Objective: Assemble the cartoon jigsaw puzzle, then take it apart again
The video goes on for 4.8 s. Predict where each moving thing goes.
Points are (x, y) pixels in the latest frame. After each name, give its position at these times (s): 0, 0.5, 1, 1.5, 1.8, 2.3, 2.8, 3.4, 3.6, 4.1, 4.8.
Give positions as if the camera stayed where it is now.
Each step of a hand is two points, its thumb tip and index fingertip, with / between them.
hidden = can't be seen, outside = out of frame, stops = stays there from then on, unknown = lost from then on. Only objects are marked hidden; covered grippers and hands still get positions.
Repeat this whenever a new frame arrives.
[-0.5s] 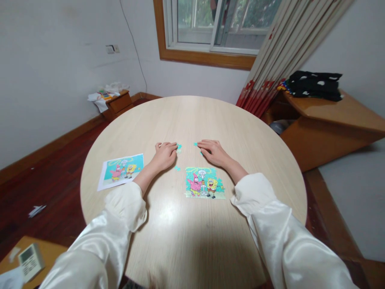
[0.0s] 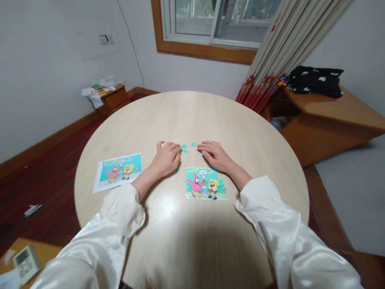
small bunch of turquoise puzzle pieces: (192, 145) (195, 145) (197, 146) (196, 148) (198, 147) (198, 147) (197, 149) (210, 153) (214, 154) (225, 158) (226, 159)
loose group of turquoise puzzle pieces: (166, 153) (166, 153) (166, 153) (166, 153) (166, 153) (166, 153) (169, 152) (171, 150) (175, 146) (177, 146) (182, 145)
left hand: (178, 154)/(183, 152) (193, 157)/(195, 151) (180, 152)/(181, 156) (173, 153)/(175, 151) (171, 159)/(172, 151) (161, 160)/(164, 156) (179, 163)/(176, 149) (187, 159)/(189, 149) (190, 157)/(193, 148) (184, 153)/(187, 151) (206, 199)/(212, 181)
right hand: (203, 152)/(196, 151) (212, 150)/(206, 153) (206, 155)/(198, 149) (198, 153)/(191, 148) (215, 158)/(207, 149) (212, 158)/(204, 150) (196, 147)/(192, 138) (199, 150)/(193, 143) (209, 153)/(204, 145) (233, 142)/(223, 137) (224, 164)/(218, 154)

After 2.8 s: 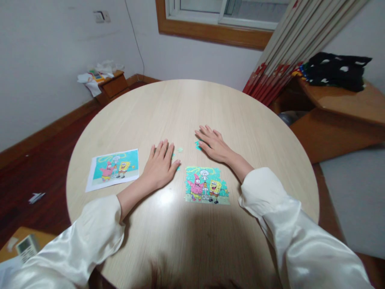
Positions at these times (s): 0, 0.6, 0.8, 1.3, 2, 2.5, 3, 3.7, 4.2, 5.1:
partly assembled cartoon jigsaw puzzle: (206, 185) (206, 185) (206, 185) (206, 185) (206, 184) (193, 188) (194, 188) (193, 186) (191, 171) (185, 165)
small bunch of turquoise puzzle pieces: (199, 145) (213, 150) (217, 152) (229, 156) (231, 158) (231, 157) (228, 157) stops
loose group of turquoise puzzle pieces: (167, 149) (170, 146) (175, 142) (177, 143) (182, 144) stops
left hand: (178, 161)/(175, 145) (187, 156)/(190, 145) (191, 154)/(195, 144) (185, 150)/(188, 148) (206, 201)/(213, 181) (198, 198)/(201, 185) (197, 197)/(203, 185) (197, 195)/(203, 185) (193, 178)/(199, 171) (198, 197)/(202, 182)
right hand: (198, 143)/(193, 133) (201, 147)/(194, 138) (212, 150)/(206, 141) (239, 139)/(228, 133) (228, 164)/(221, 152) (229, 162)/(222, 153) (230, 158)/(224, 152) (230, 156)/(225, 151) (227, 156)/(223, 151) (229, 169)/(222, 151)

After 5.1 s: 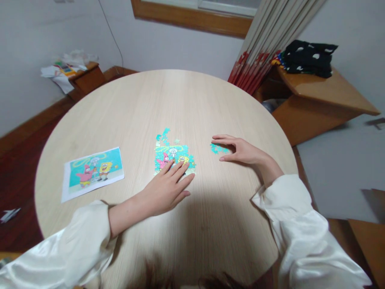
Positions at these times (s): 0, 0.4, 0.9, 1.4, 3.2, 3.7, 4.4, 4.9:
pale green puzzle piece: hidden hidden hidden (185, 133) (205, 122) (206, 163) (178, 180) (177, 178)
right hand: (218, 160)/(210, 143) (218, 141)/(211, 135) (162, 151)/(155, 147) (189, 136)/(184, 135) (206, 125)/(205, 130) (211, 172)/(202, 168) (185, 195)/(180, 181) (197, 191)/(188, 176)

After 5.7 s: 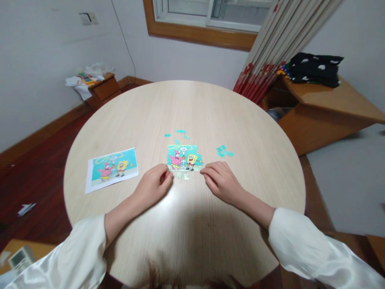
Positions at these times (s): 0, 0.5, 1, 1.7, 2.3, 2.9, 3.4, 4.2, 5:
pale green puzzle piece: (186, 177) (186, 177) (187, 182) hidden hidden (162, 168) (164, 168) stops
pale green puzzle piece: (179, 176) (179, 176) (179, 174) (196, 173) (210, 172) (210, 171) (210, 171) (210, 171) (207, 169)
left hand: (170, 174)/(166, 182) (174, 178)/(178, 178) (185, 194)/(188, 188) (158, 177)/(160, 179) (159, 170)/(161, 166) (162, 170)/(162, 166) (164, 170)/(164, 166) (166, 184)/(171, 174) (167, 186)/(173, 172)
right hand: (206, 175)/(200, 174) (190, 182)/(186, 178) (199, 174)/(189, 171) (217, 187)/(205, 183) (212, 174)/(206, 171) (212, 172)/(208, 171) unknown

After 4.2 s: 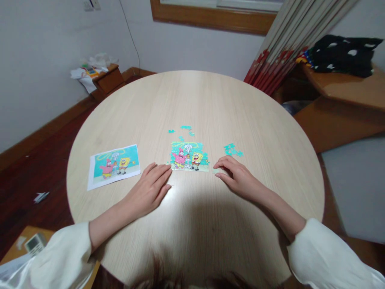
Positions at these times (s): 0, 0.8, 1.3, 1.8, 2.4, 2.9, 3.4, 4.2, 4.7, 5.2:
left hand: (169, 184)/(174, 173) (170, 186)/(176, 171) (170, 186)/(176, 171) (172, 187)/(178, 173) (187, 195)/(190, 177) (186, 195)/(190, 176) (187, 195)/(191, 176) (177, 180)/(179, 180) (157, 165)/(162, 167) (157, 164)/(164, 165)
right hand: (218, 172)/(214, 171) (217, 168)/(211, 168) (216, 168)/(213, 169) (216, 169)/(212, 169) (213, 169)/(212, 168) (213, 170)/(208, 169) (214, 174)/(208, 171) (241, 155)/(234, 155) (242, 154)/(235, 154) (249, 151)/(242, 149)

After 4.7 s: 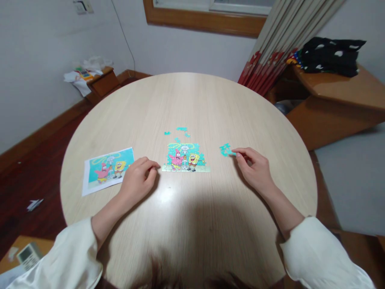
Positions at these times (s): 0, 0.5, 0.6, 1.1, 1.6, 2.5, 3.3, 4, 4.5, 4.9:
turquoise puzzle piece: (233, 153) (235, 153) (235, 153) (235, 154) (235, 155) (234, 155) (237, 156) (234, 158) (225, 164) (225, 165)
right hand: (237, 154)/(231, 154) (244, 151)/(237, 149) (244, 152)/(237, 150) (233, 156)/(230, 150) (237, 155)/(236, 149) (235, 156)/(232, 153) (236, 156)/(234, 156) (233, 158)/(234, 159) (227, 162)/(226, 164) (232, 161)/(229, 162)

